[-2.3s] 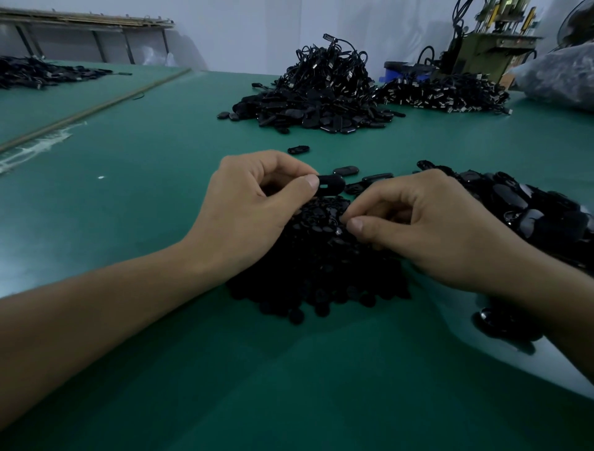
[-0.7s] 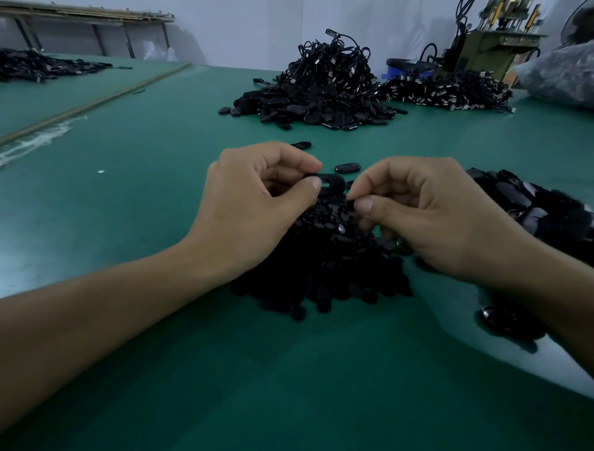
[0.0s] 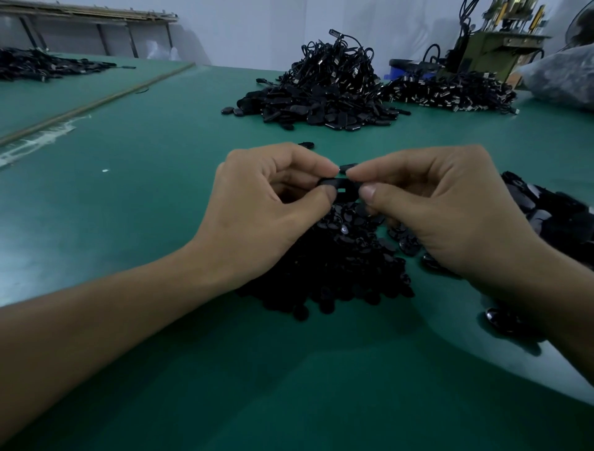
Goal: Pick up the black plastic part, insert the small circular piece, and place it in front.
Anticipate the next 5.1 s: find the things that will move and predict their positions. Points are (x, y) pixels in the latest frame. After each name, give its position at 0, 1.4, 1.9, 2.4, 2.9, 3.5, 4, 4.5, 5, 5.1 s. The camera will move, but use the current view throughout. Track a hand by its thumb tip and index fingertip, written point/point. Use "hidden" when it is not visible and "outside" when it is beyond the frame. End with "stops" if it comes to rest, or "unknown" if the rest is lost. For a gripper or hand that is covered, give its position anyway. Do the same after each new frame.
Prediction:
black oval plastic shell: (338, 190) (319, 193) (332, 184) (337, 186) (336, 189) (283, 169) (291, 169) hidden hidden hidden
black oval plastic shell: hidden hidden hidden hidden hidden (445, 243) (441, 249) (390, 213) (322, 180) (324, 180)
left hand: (334, 187)/(338, 170) (324, 195)/(333, 180) (342, 196)/(338, 161) (342, 201)/(344, 174) (344, 200)/(342, 178) (286, 159)/(279, 152) (296, 141)/(297, 150) (382, 196)/(378, 194) (321, 175)/(324, 167) (321, 176)/(324, 167)
right hand: (355, 190)/(347, 177) (343, 206)/(354, 199) (343, 194)/(344, 183) (348, 196)/(353, 189) (346, 196)/(348, 192) (435, 220)/(418, 223) (430, 247)/(407, 231) (396, 212)/(376, 207) (365, 255)/(371, 251) (366, 258)/(371, 259)

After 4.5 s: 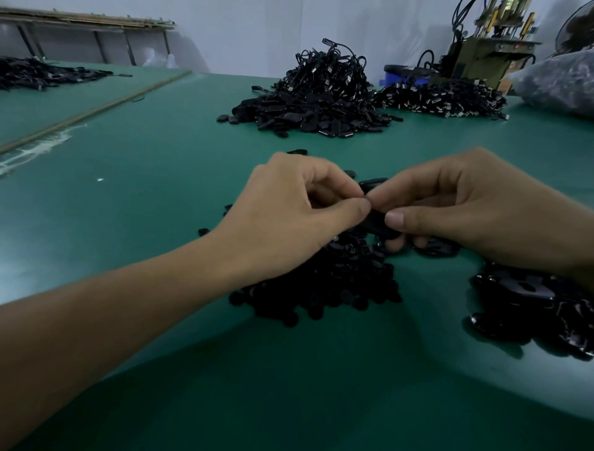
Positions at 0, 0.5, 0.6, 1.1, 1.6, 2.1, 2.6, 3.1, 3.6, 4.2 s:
black oval plastic shell: (377, 221) (311, 190) (313, 189) (303, 193) (312, 196) (314, 198) (323, 201) (332, 200) (332, 200) (329, 204)
small black round button: hidden hidden hidden hidden (346, 219) (345, 214) (353, 200) hidden hidden hidden
left hand: (369, 205)/(365, 202) (310, 184)/(313, 177) (310, 186)/(313, 177) (303, 190)/(309, 178) (308, 197)/(317, 174) (312, 201)/(318, 181) (318, 207)/(322, 184) (333, 209)/(338, 183) (331, 208)/(333, 182) (327, 213)/(341, 175)
right hand: (383, 220)/(363, 216) (353, 263)/(359, 258) (354, 265)/(359, 265) (354, 246)/(344, 246) (349, 219)/(342, 223) (350, 213)/(344, 213) (355, 205)/(344, 198) (342, 201)/(377, 181) (351, 197)/(377, 184) (342, 197)/(343, 187)

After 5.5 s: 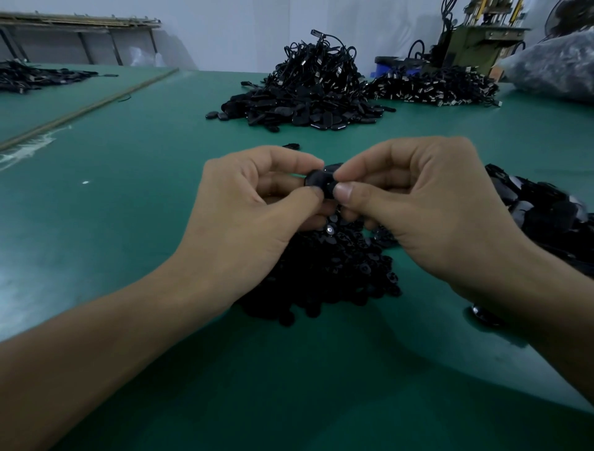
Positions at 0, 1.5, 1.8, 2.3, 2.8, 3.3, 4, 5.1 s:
black oval plastic shell: (320, 183) (317, 193) (321, 192) (324, 187) (321, 196) (293, 174) hidden hidden
left hand: (318, 191)/(323, 172) (324, 206)/(321, 188) (323, 204)/(329, 187) (327, 199)/(336, 188) (319, 203)/(327, 201) (295, 162)/(293, 157) (318, 171)/(318, 183) (336, 186)/(344, 178)
right hand: (330, 191)/(336, 184) (334, 197)/(326, 195) (332, 196)/(335, 194) (334, 194)/(340, 194) (333, 203)/(329, 200) (339, 202)/(334, 218) (465, 196)/(446, 188) (365, 197)/(364, 178)

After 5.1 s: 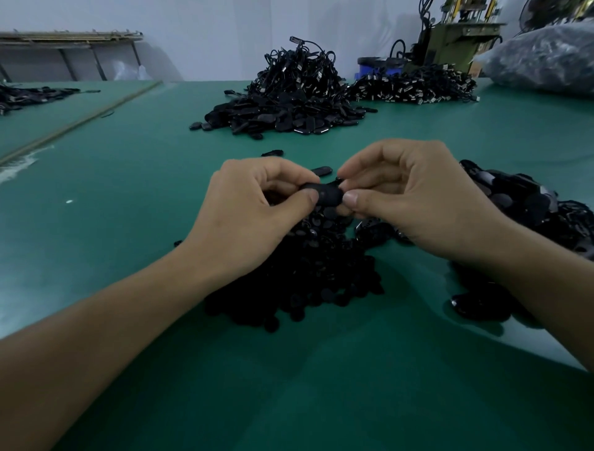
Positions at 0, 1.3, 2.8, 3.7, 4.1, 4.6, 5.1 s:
black oval plastic shell: hidden hidden (360, 179) (366, 181) (358, 178) (332, 171) (327, 168)
left hand: (315, 191)/(322, 183) (358, 208)/(351, 189) (346, 174)/(353, 168) (376, 175)/(373, 166) (354, 169)/(360, 172) (329, 163)/(332, 169) (376, 180)/(372, 186)
right hand: (344, 200)/(341, 182) (389, 211)/(375, 201) (401, 204)/(404, 203) (423, 177)/(398, 185) (425, 178)/(397, 185) (429, 173)/(399, 173) (409, 159)/(418, 147)

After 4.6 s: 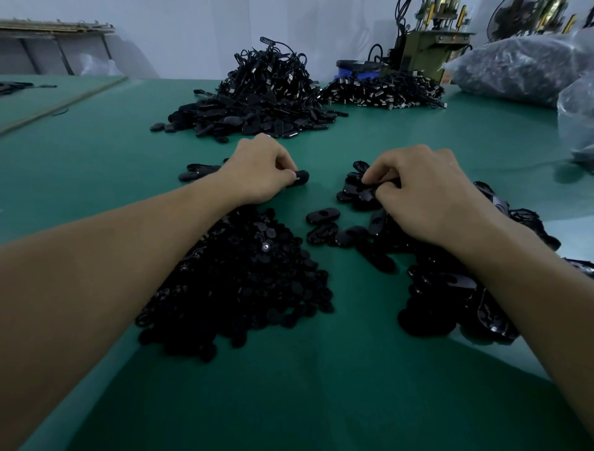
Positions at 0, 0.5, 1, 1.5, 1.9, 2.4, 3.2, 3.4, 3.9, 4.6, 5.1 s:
black oval plastic shell: (296, 178) (289, 175) (281, 173) (272, 170) stops
black oval plastic shell: hidden (386, 168) (278, 192) (231, 179) (234, 180) (226, 202) (243, 203) stops
small black round button: hidden hidden hidden hidden hidden (269, 228) (261, 206) (265, 202) hidden hidden hidden
left hand: (292, 170)/(296, 175) (336, 189)/(333, 195) (287, 180)/(297, 192) (236, 163)/(242, 156) (239, 181)/(239, 170) (232, 198)/(231, 185) (237, 210)/(240, 185) (239, 209)/(239, 188) (246, 211)/(247, 188) (246, 215)/(244, 192) (255, 215)/(263, 184)
right hand: (387, 183)/(358, 182) (366, 169)/(375, 157) (278, 197)/(303, 193) (252, 260)/(266, 243) (268, 252)/(264, 245) (275, 220)/(260, 229) (266, 212)/(263, 208) (269, 206)/(264, 202) (268, 202)/(293, 184) (269, 195)/(292, 188) (267, 200)/(286, 191)

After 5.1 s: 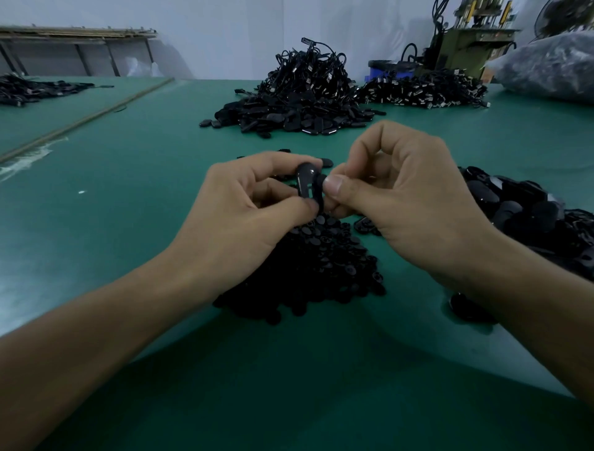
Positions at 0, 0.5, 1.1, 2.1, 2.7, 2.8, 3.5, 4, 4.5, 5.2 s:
black oval plastic shell: (310, 187) (310, 184) (314, 190) (301, 201) (306, 189) (309, 190) (310, 195) (308, 183) (270, 164) hidden
left hand: (314, 199)/(325, 170) (300, 174)/(308, 175) (305, 186)/(291, 184) (308, 209)/(302, 186) (310, 200)/(302, 184) (309, 199)/(301, 182) (309, 207)/(311, 196) (311, 189)/(304, 180) (267, 158)/(265, 154) (285, 174)/(286, 180)
right hand: (326, 186)/(349, 176) (324, 181)/(353, 172) (322, 188)/(354, 178) (318, 210)/(326, 201) (315, 198)/(318, 189) (314, 199)/(315, 190) (315, 201)/(316, 198) (332, 181)/(319, 175) (402, 206)/(426, 212) (400, 205)/(419, 201)

